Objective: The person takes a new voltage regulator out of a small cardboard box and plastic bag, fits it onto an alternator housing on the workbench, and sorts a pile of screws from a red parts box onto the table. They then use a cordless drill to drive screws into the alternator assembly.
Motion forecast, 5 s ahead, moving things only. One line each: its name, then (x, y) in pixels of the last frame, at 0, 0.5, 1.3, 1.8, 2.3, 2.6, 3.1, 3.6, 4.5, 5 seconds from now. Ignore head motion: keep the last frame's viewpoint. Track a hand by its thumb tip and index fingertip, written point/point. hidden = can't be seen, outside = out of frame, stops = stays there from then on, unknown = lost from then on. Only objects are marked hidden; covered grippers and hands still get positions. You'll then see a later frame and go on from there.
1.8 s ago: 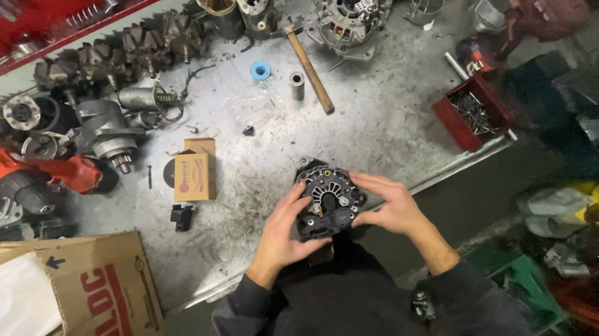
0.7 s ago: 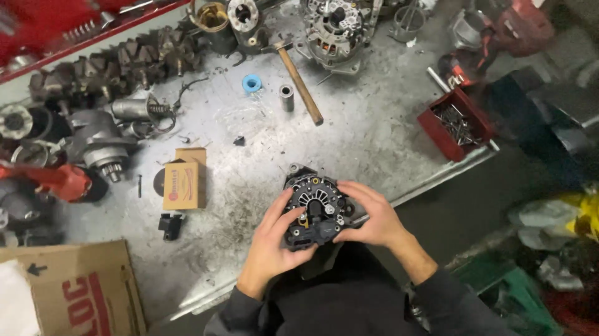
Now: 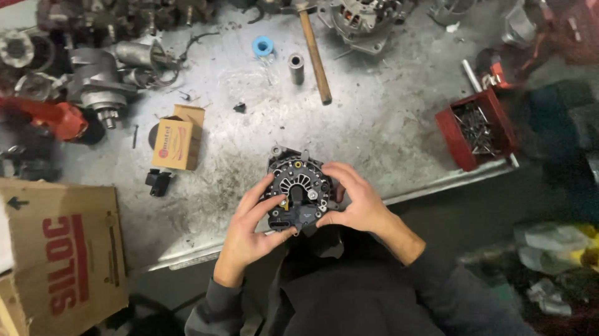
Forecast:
alternator with black top: (299, 189) (297, 182) (306, 189) (313, 188) (311, 191) (308, 193) (307, 192) (314, 191) stops
black voltage regulator: (297, 216) (297, 208) (310, 209) (319, 210) (317, 212) (312, 213) (312, 212) (319, 213) stops
left hand: (294, 232)/(284, 195) (305, 226)/(293, 182) (325, 219)/(304, 202) (335, 218)/(313, 203) (332, 219)/(310, 205) (328, 221)/(307, 206) (328, 223)/(306, 208) (336, 219)/(313, 205) stops
right hand: (320, 223)/(323, 171) (319, 215)/(327, 170) (494, 135)/(498, 131) (496, 130)/(500, 129) (525, 122)/(526, 128) (524, 127)/(524, 134) (527, 129)/(522, 136) (520, 127)/(517, 132) (503, 117)/(503, 103) (497, 126)/(495, 123)

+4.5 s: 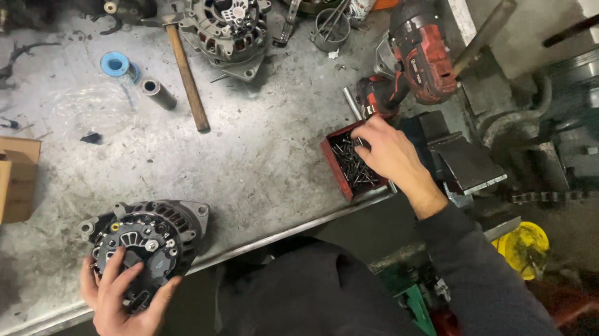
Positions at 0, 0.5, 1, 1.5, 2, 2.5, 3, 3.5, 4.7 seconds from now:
thin metal screw: hidden (348, 157) (357, 176) (350, 199) (354, 182) hidden hidden hidden hidden
right hand: (357, 152)/(357, 137) (355, 160)/(355, 156) (362, 170)/(358, 174) (364, 197)/(354, 194) (363, 181)/(354, 178) (374, 175)/(369, 166) (369, 176)/(370, 171) (374, 174)/(380, 168) (350, 199)/(382, 163)

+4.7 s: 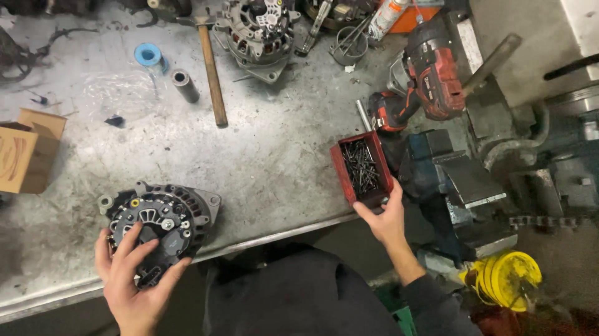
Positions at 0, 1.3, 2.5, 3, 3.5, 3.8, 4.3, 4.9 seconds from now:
red parts box: (361, 169) (319, 117) (328, 113) (338, 117) stops
pile of screws: (360, 167) (316, 118) (299, 132) (283, 138) stops
long dark screw: hidden hidden (235, 254) (235, 254) (235, 254) (245, 233) (252, 178) (252, 178)
right hand: (355, 206)/(388, 174) (323, 155)/(339, 122) (334, 112)/(345, 93) (357, 116)/(359, 114) (281, 206)/(292, 199) (250, 236)/(263, 228) (266, 175)/(274, 163) (339, 147)/(345, 128)

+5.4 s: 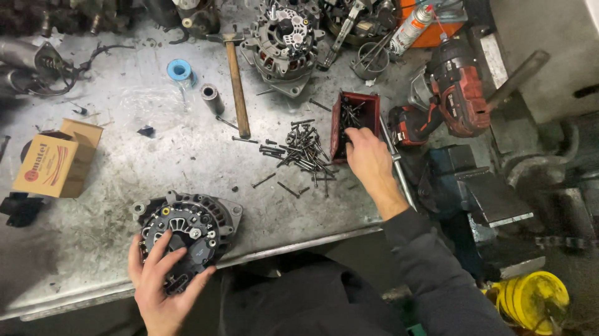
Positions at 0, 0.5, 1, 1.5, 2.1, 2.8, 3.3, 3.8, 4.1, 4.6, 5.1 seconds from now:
pile of screws: (303, 150) (303, 150) (303, 150) (299, 143) (291, 149) stops
black voltage regulator: (189, 260) (190, 259) (187, 261) (195, 262) (197, 257) (202, 258) stops
left hand: (211, 269)/(182, 251) (209, 267)/(181, 249) (208, 268)/(178, 253) (217, 267)/(186, 253) (220, 264)/(187, 250) (222, 266)/(190, 250) (223, 264)/(191, 249) stops
right hand: (345, 148)/(347, 136) (362, 142)/(363, 138) (362, 143)/(356, 127) (278, 186)/(290, 155) (281, 164)/(296, 134) (317, 117)/(313, 115) (305, 152)/(294, 148) (311, 140)/(309, 135) (301, 140)/(291, 133) (313, 125)/(309, 117) (307, 179)/(300, 160)

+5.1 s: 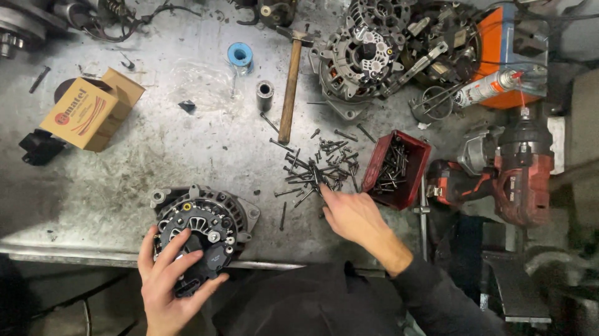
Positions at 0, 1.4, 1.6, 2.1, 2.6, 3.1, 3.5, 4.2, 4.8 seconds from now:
alternator with black top: (202, 232) (201, 237) (202, 240) (198, 244) (197, 246) (196, 244) (191, 242) (186, 244) (180, 249)
black voltage regulator: (204, 262) (203, 265) (204, 267) (204, 271) (202, 272) (202, 271) (198, 269) (193, 271) (185, 274)
short silver screw: hidden hidden hidden hidden hidden hidden hidden (283, 238) (237, 245)
left hand: (223, 275)/(199, 253) (221, 278)/(196, 256) (222, 280)/(197, 257) (222, 282)/(195, 262) (221, 283)/(194, 263) (220, 283)/(193, 263) (218, 280)/(191, 260) (212, 282)/(185, 262) (209, 281)/(157, 263)
right hand: (328, 209)/(327, 187) (376, 184)/(381, 170) (364, 159)/(362, 155) (359, 151)/(352, 145) (357, 154)/(349, 146) (337, 163)/(333, 156) (290, 199)/(297, 192) (288, 243)/(306, 231) (242, 248)/(243, 242)

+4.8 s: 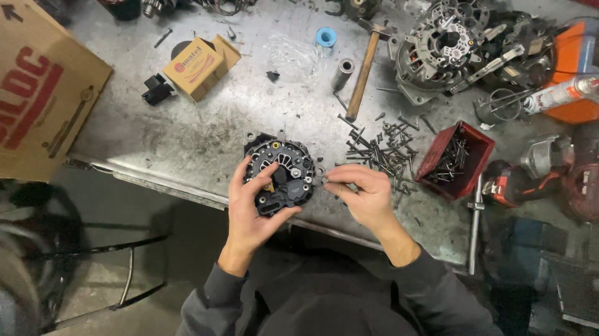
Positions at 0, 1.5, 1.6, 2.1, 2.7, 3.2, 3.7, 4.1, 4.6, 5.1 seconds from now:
alternator with black top: (282, 173) (272, 170) (272, 170) (271, 174) (269, 173) (280, 172) (286, 172) stops
short silver screw: (326, 181) (358, 194) (353, 189) (316, 186) (308, 181) hidden hidden hidden hidden hidden
left hand: (298, 208)/(266, 177) (292, 205)/(251, 170) (292, 207)/(254, 172) (291, 208)/(259, 180) (289, 206)/(258, 182) (297, 205)/(267, 182) stops
right hand: (328, 186)/(332, 178) (363, 194)/(359, 190) (361, 192)/(354, 184) (326, 188)/(324, 177) (312, 184)/(321, 176) (324, 210)/(328, 208) (377, 177)/(391, 156) (386, 171)/(386, 162) (428, 152)/(419, 144) (434, 138)/(428, 131)

